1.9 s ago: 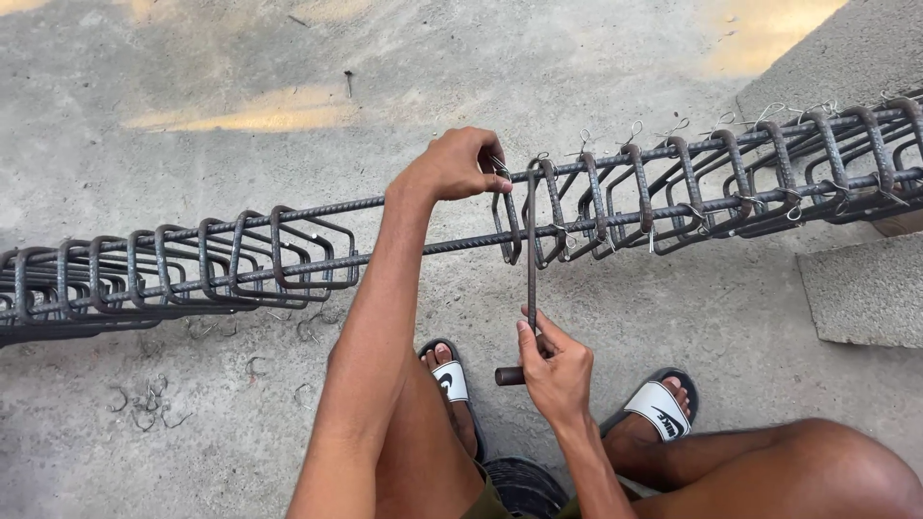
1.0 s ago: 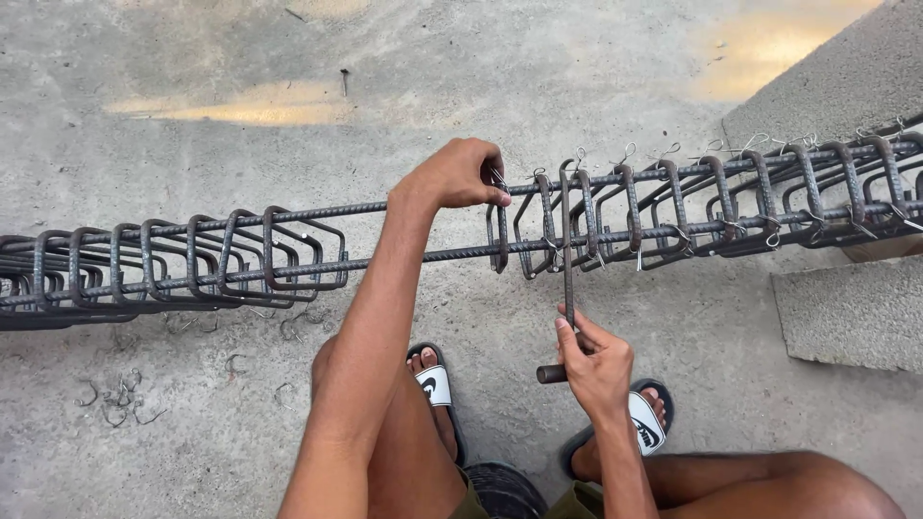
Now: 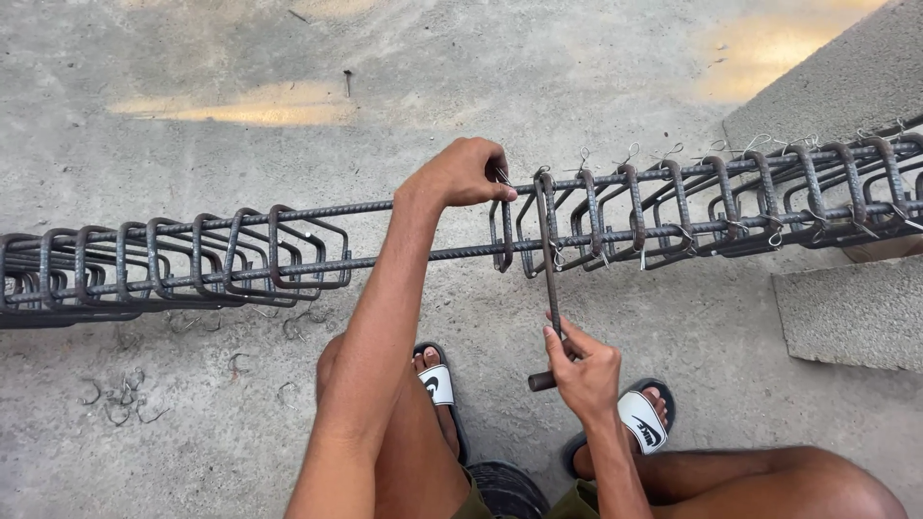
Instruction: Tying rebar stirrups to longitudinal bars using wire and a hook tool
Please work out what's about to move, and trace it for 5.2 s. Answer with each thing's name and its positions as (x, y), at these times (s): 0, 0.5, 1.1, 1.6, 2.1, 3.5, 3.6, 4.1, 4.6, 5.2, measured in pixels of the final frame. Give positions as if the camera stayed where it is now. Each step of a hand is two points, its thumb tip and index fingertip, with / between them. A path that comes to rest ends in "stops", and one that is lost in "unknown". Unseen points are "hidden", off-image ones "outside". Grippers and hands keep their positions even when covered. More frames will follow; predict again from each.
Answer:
steel rebar tying hook: (549, 278) (519, 296) (500, 297) (510, 266) (502, 254) (539, 313) (557, 290) (539, 255) (571, 251) (821, 296)
rectangular rebar stirrup: (502, 231) (500, 231) (506, 230) (508, 229) (509, 229) (517, 230) (518, 232) (520, 232) (519, 229) (533, 237)
thin tie wire: (502, 179) (501, 183) (509, 184) (510, 185) (509, 183) (513, 181) (515, 182) (516, 184) (516, 179) (538, 193)
left hand: (514, 202)/(498, 182) (502, 171)/(499, 179) (507, 168)/(505, 175) (511, 176)/(513, 176) (512, 176)/(513, 176) (514, 175)/(513, 180) (515, 176)/(516, 180) (514, 177)/(512, 180) (510, 177)/(510, 175) (520, 247)/(480, 255)
right hand: (547, 335)/(554, 314) (526, 357)/(527, 340) (509, 359)/(509, 336) (514, 317)/(512, 299) (499, 306)/(497, 287) (534, 371)/(541, 345) (549, 342)/(554, 322) (536, 307)/(532, 290) (562, 306)/(558, 286) (773, 415)/(780, 376)

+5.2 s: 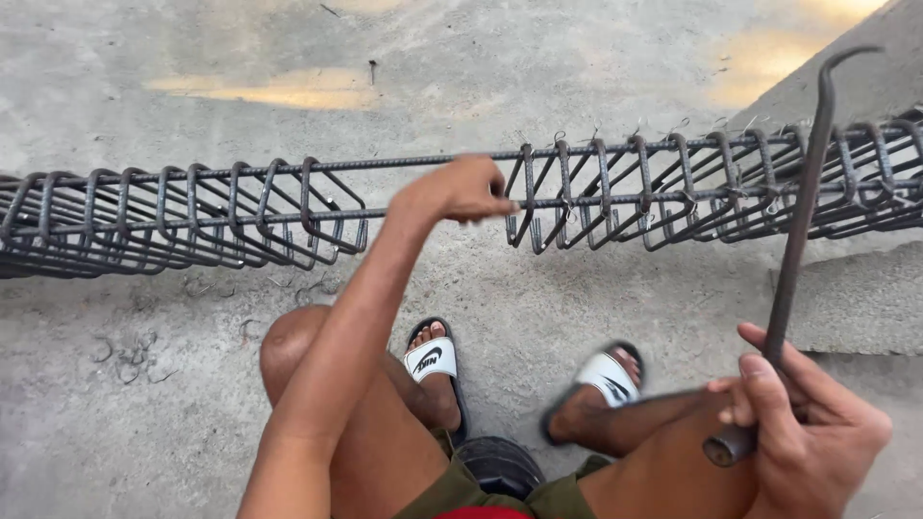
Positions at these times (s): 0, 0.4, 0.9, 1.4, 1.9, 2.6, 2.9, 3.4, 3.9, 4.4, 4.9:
steel rebar tying hook: (798, 245) (709, 226) (704, 228) (661, 232) (656, 230) (662, 233) (646, 225) (618, 242) (628, 188) (616, 210) (619, 217)
rectangular rebar stirrup: (335, 209) (335, 209) (335, 209) (335, 209) (335, 209) (335, 209) (335, 209) (337, 220) (336, 212) (437, 212) (464, 205)
thin tie wire: hidden hidden hidden hidden (407, 321) (411, 310) (384, 287) hidden hidden hidden (480, 218)
left hand: (520, 210)/(482, 217) (511, 335)/(514, 342) (466, 373)/(464, 376) (404, 396)/(398, 400) (416, 330)/(414, 328) (410, 300)/(406, 303) (391, 281)/(383, 283) (325, 164)/(306, 185) (308, 202)/(310, 213) (429, 189)/(428, 205) (477, 178)/(475, 194)
right hand: (748, 360)/(757, 325) (685, 326)/(681, 296) (691, 311)/(685, 288) (652, 310)/(654, 282) (646, 315)/(650, 284) (651, 323)/(654, 291) (641, 307)/(640, 277) (615, 318)/(621, 286) (636, 259)/(639, 234) (625, 274)/(635, 249) (627, 281)/(642, 257)

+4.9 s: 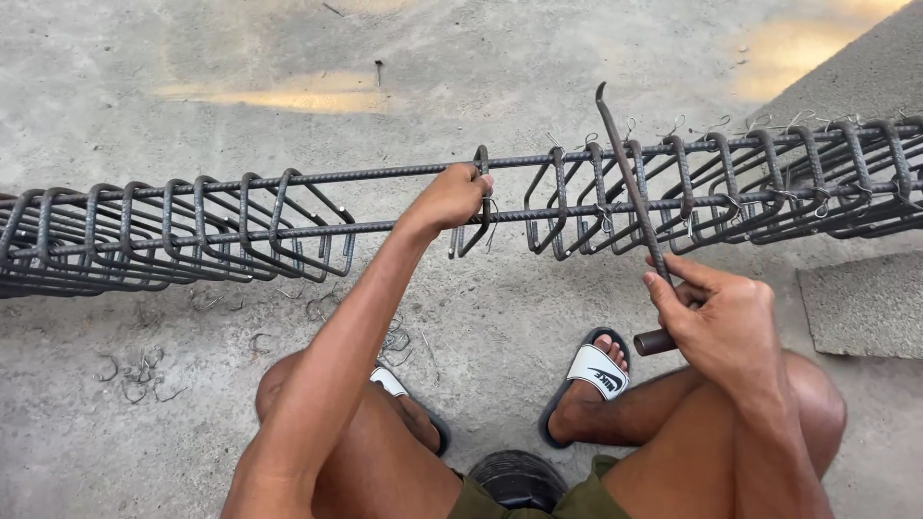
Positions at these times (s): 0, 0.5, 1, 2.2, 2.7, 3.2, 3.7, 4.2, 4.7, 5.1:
steel rebar tying hook: (643, 216) (652, 207) (658, 170) (657, 156) stops
thin tie wire: (490, 219) (485, 198) hidden (543, 209) (577, 224) (596, 237) (588, 234) (576, 255) (578, 280) (584, 264)
left hand: (487, 177)/(485, 195) (484, 176)/(485, 198) (480, 167)/(470, 201) (542, 197)/(554, 187) (575, 219)/(583, 218) (592, 231)/(588, 273) (579, 221)/(567, 258) (568, 253)/(535, 276) (569, 280)/(540, 300) (576, 277)/(557, 285)
right hand: (654, 285)/(669, 258) (659, 265)/(677, 225) (669, 225)/(673, 188) (565, 219)/(560, 199) (602, 243)/(597, 239) (600, 251)/(596, 242) (601, 247)/(603, 234) (599, 269)/(591, 273) (581, 274)/(601, 322) (593, 265)/(607, 299)

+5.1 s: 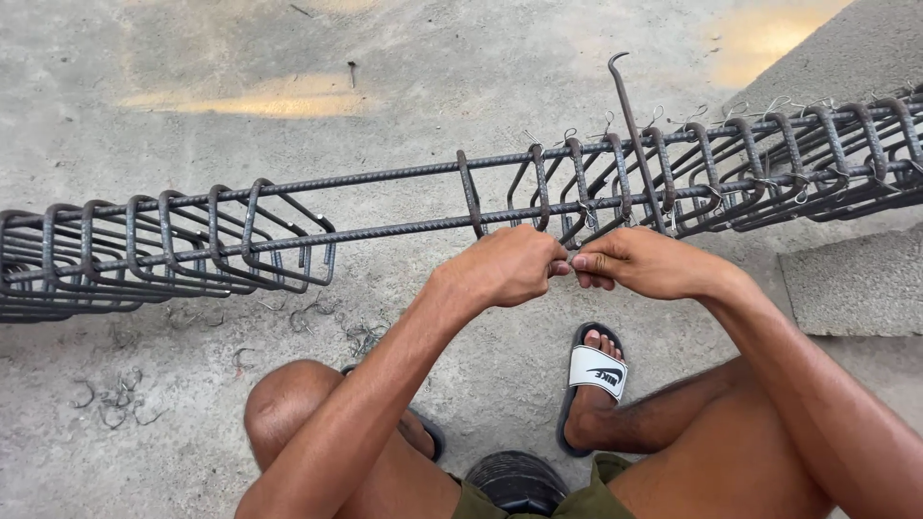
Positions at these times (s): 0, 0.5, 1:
thin tie wire: (570, 259) (558, 243) (554, 246)
left hand: (562, 272)/(544, 281) (542, 246)/(532, 270) (522, 260)/(532, 267)
right hand: (578, 260)/(593, 293) (569, 242)/(598, 284) (563, 238)/(595, 277)

